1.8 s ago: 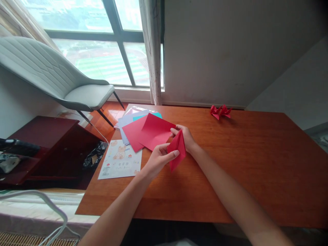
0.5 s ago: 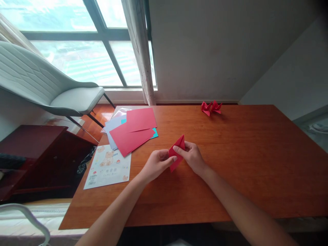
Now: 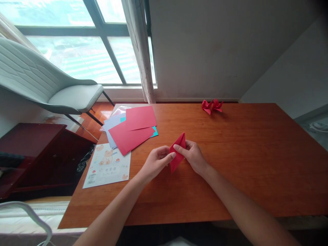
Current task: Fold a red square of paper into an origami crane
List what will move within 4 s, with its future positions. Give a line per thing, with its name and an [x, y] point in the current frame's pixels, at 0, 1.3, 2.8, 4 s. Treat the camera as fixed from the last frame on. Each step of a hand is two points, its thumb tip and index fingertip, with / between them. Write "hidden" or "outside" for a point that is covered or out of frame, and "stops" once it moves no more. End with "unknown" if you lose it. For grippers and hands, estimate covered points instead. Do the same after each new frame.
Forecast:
partly folded red origami crane: [177, 152] [173, 151] [168, 150] [177, 138]
left hand: [178, 154]/[176, 158] [173, 154]/[171, 146] [168, 151]/[169, 150] [168, 148]/[168, 141]
right hand: [174, 145]/[175, 149] [179, 144]/[177, 151] [175, 156]/[170, 150] [179, 145]/[179, 143]

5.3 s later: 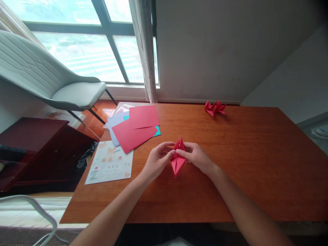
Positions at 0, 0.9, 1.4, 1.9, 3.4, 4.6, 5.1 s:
partly folded red origami crane: [178, 156] [180, 159] [181, 161] [180, 160] [177, 162] [174, 147] [175, 149]
left hand: [177, 151]/[176, 146] [181, 164]/[184, 166] [177, 165]/[182, 167] [176, 164]/[182, 165] [182, 160]/[184, 159] [173, 147]/[176, 150] [174, 149]/[173, 153]
right hand: [176, 153]/[174, 152] [177, 155]/[177, 156] [178, 155]/[178, 158] [178, 155]/[177, 157] [176, 154]/[178, 159] [175, 149]/[176, 151] [176, 149]/[177, 153]

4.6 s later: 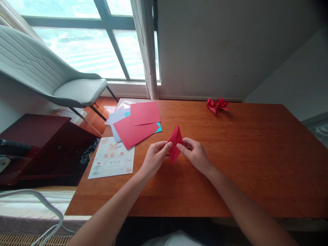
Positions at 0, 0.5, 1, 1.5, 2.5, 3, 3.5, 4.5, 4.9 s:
partly folded red origami crane: [175, 143] [176, 145] [177, 143] [185, 154] [178, 144] [184, 144] [186, 144] [178, 156] [173, 147]
left hand: [175, 143]/[178, 147] [175, 145]/[174, 149] [180, 149]/[181, 149] [186, 160]/[185, 163] [181, 150]/[182, 153] [186, 156]/[183, 162] [183, 152]/[182, 153] [183, 153]/[181, 155] [177, 146]/[177, 145]
right hand: [177, 145]/[177, 148] [177, 146]/[179, 149] [179, 145]/[179, 147] [183, 140]/[182, 145] [178, 145]/[181, 151] [181, 143]/[182, 146] [184, 141]/[185, 144] [190, 135]/[189, 137] [177, 148]/[180, 148]

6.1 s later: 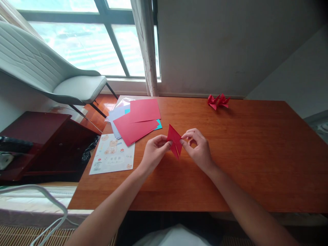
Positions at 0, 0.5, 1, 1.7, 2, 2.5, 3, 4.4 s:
partly folded red origami crane: [175, 141] [176, 140] [173, 138] [174, 137] [174, 136] [174, 138] [177, 137] [181, 143]
left hand: [175, 142]/[173, 142] [178, 144]/[176, 144] [178, 143]/[179, 140] [174, 140]/[178, 137] [178, 144]/[178, 137] [178, 145]/[176, 138] [178, 143]/[176, 142] [181, 147]/[179, 148]
right hand: [182, 140]/[182, 141] [182, 142]/[179, 141] [177, 148]/[171, 144] [176, 145]/[176, 134] [175, 146]/[177, 134] [175, 148]/[175, 138] [181, 139]/[179, 138] [179, 143]/[181, 146]

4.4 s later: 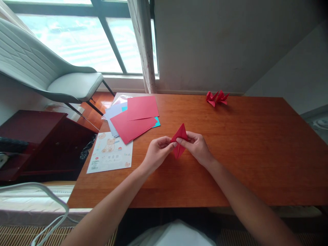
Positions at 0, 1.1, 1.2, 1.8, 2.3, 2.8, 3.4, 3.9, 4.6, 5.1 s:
partly folded red origami crane: [179, 141] [187, 134] [183, 137] [180, 149] [182, 135] [175, 132] [172, 138] [168, 135] [172, 134] [175, 137]
left hand: [179, 144]/[177, 146] [184, 150]/[182, 149] [181, 145]/[181, 145] [181, 146]/[178, 151] [171, 137]/[172, 142] [172, 139]/[173, 134] [177, 143]/[178, 139] [173, 140]/[174, 139] [176, 140]/[177, 138] [176, 141]/[176, 141]
right hand: [177, 141]/[179, 143] [185, 131]/[185, 134] [181, 135]/[180, 136] [186, 131]/[184, 133] [188, 129]/[188, 132] [183, 134]/[185, 134] [181, 138]/[176, 135] [176, 144]/[170, 141] [175, 143]/[173, 139] [178, 140]/[175, 138]

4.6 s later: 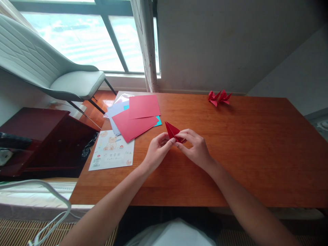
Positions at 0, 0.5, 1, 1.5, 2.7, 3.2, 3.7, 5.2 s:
partly folded red origami crane: [173, 133] [176, 136] [178, 134] [179, 138] [178, 138] [179, 136] [180, 135] [181, 132]
left hand: [178, 139]/[178, 137] [177, 140]/[178, 140] [177, 139]/[175, 135] [178, 140]/[177, 139] [178, 140]/[174, 134] [180, 141]/[177, 142] [182, 144]/[180, 144] [183, 145]/[182, 142]
right hand: [176, 143]/[174, 138] [180, 139]/[177, 137] [181, 137]/[178, 135] [183, 137]/[180, 137] [177, 139]/[176, 136] [179, 138]/[177, 138] stops

